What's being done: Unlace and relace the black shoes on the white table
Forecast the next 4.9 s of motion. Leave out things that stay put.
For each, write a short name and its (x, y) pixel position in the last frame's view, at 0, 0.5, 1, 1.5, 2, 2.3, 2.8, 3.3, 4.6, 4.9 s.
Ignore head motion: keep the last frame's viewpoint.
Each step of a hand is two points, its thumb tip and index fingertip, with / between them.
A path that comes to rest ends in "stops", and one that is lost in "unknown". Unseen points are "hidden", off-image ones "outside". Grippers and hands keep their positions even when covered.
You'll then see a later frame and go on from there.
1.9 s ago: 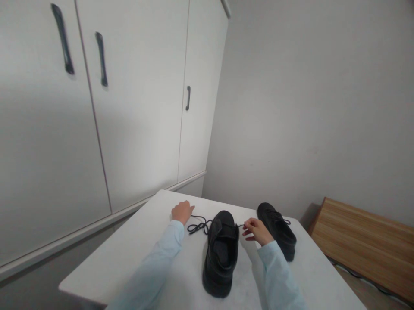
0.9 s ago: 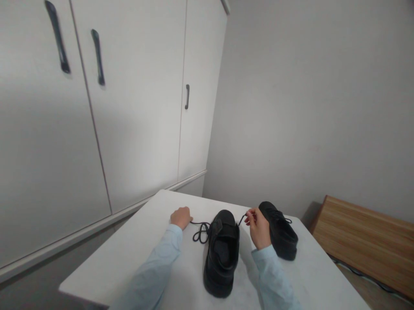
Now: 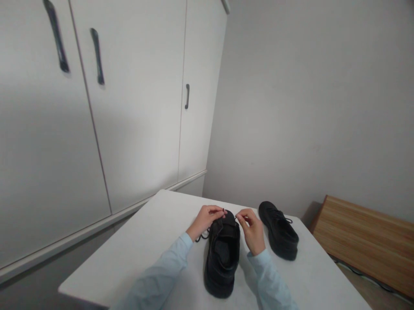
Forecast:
black shoelace: (213, 227) (227, 223) (228, 216) (232, 209) (230, 191) (232, 185) (236, 177) (237, 173) (200, 225) (202, 227)
left hand: (225, 213)/(227, 214) (230, 222)/(231, 224) (229, 216)/(228, 216) (231, 201)/(230, 202) (234, 169)/(232, 171) (238, 156)/(236, 159) (246, 142)/(244, 145) (249, 130)/(247, 134) (208, 201)/(208, 204) (211, 213)/(212, 213)
right hand: (238, 215)/(237, 218) (233, 216)/(232, 222) (225, 227)/(228, 215) (222, 228)/(230, 215) (221, 229)/(231, 214) (221, 229)/(232, 214) (221, 228)/(234, 212) (220, 228)/(235, 212) (223, 225)/(221, 226) (224, 229)/(220, 227)

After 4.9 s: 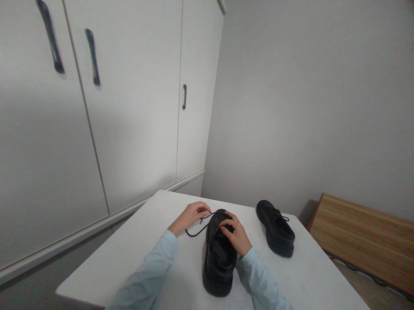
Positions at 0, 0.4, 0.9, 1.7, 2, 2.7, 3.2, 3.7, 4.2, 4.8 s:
black shoelace: (201, 226) (206, 227) (212, 225) (214, 223) (208, 217) (231, 217) (234, 218) (235, 220) (239, 223) (234, 224)
left hand: (210, 213)/(211, 213) (212, 223)/(213, 224) (214, 225)/(215, 224) (209, 225)/(215, 222) (199, 210)/(202, 209) (217, 217)/(217, 211) (225, 232)/(229, 217) (223, 231)/(231, 220) (227, 233)/(236, 229) (226, 232)/(230, 233)
right hand: (223, 228)/(219, 226) (224, 230)/(220, 227) (224, 230)/(218, 224) (224, 226)/(221, 228) (227, 222)/(226, 226) (256, 207)/(255, 209) (276, 206)/(275, 207) (285, 207)/(285, 209) (271, 205)/(270, 208) (239, 223)/(239, 225)

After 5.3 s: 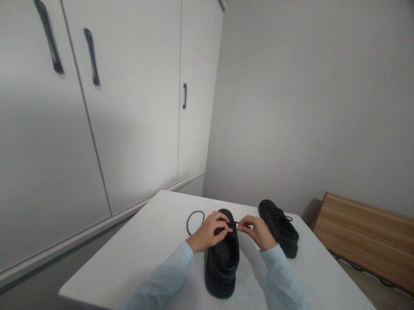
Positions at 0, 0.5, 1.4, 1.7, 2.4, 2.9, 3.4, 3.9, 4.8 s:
black shoelace: (235, 224) (237, 228) (235, 228) (235, 228) (221, 216) (212, 221) (208, 225) (207, 224) (219, 228)
left hand: (228, 231)/(232, 233) (230, 229)/(233, 226) (230, 234)/(233, 232) (230, 231)/(232, 230) (212, 202)/(213, 207) (210, 200)/(210, 204) (207, 200)/(207, 202) (207, 202)/(209, 201) (220, 228)/(219, 227)
right hand: (238, 226)/(239, 230) (237, 229)/(239, 231) (235, 226)/(236, 227) (233, 225)/(235, 224) (230, 242)/(228, 216) (233, 242)/(230, 217) (233, 243)/(230, 214) (232, 241)/(228, 218) (222, 233)/(220, 234)

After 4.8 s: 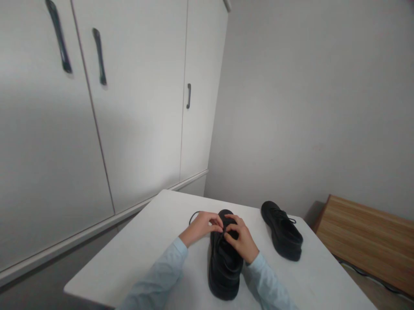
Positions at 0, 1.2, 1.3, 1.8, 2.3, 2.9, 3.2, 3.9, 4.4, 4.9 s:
black shoelace: (222, 229) (237, 234) (237, 235) (209, 229) (209, 229) (228, 224) (229, 223) (237, 212) (246, 226) (243, 231)
left hand: (224, 229)/(223, 229) (226, 243)/(229, 221) (225, 243)/(229, 221) (207, 212)/(208, 209) (204, 219)/(205, 220) (227, 216)/(227, 218) (231, 221)/(230, 222) (216, 209)/(215, 209) (231, 222)/(233, 224) (231, 223)/(234, 226)
right hand: (226, 235)/(224, 235) (252, 222)/(250, 230) (249, 227)/(248, 235) (244, 220)/(243, 223) (240, 220)/(240, 220) (233, 221)/(230, 215) (233, 221)/(231, 219) (283, 209)/(285, 207) (292, 208)/(293, 206) (244, 225)/(243, 227)

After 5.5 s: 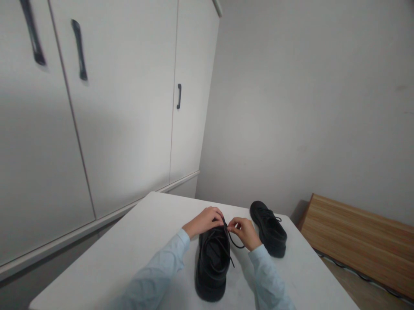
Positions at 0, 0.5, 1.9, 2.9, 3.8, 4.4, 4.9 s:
black shoelace: (229, 232) (229, 234) (228, 233) (210, 219) (203, 217) (209, 228) (208, 229)
left hand: (225, 224)/(225, 226) (224, 223)/(224, 227) (222, 222)/(221, 223) (203, 192)/(202, 197) (186, 188)/(185, 190) (205, 224)/(205, 225) (208, 226)/(207, 227)
right hand: (228, 225)/(228, 229) (230, 229)/(227, 228) (229, 228)/(228, 226) (222, 240)/(226, 225) (221, 238)/(222, 222) (218, 224)/(214, 230) (218, 229)/(212, 230)

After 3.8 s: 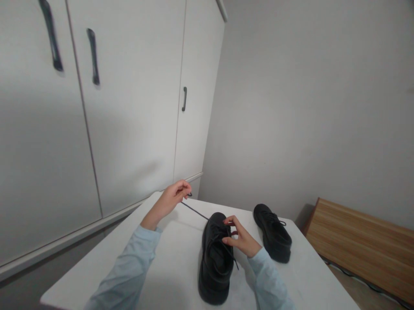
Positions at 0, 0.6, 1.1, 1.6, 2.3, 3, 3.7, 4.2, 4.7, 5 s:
black shoelace: (207, 219) (212, 230) (212, 231) (214, 232) (223, 230) (234, 228) (232, 232) (231, 234) stops
left hand: (191, 190)/(190, 192) (209, 226)/(209, 227) (212, 228)/(211, 230) (213, 231)/(212, 232) (217, 246)/(218, 214) (216, 244)/(220, 223) (218, 242)/(222, 223) (226, 235)/(227, 236) (228, 238)/(229, 237) (228, 238)/(228, 238)
right hand: (225, 241)/(225, 225) (222, 226)/(218, 232) (221, 231)/(215, 232) (219, 231)/(216, 236) (230, 216)/(228, 220) (273, 212)/(272, 216) (244, 220)/(246, 223) (231, 231)/(234, 235) (228, 234)/(230, 233) (226, 234)/(227, 230)

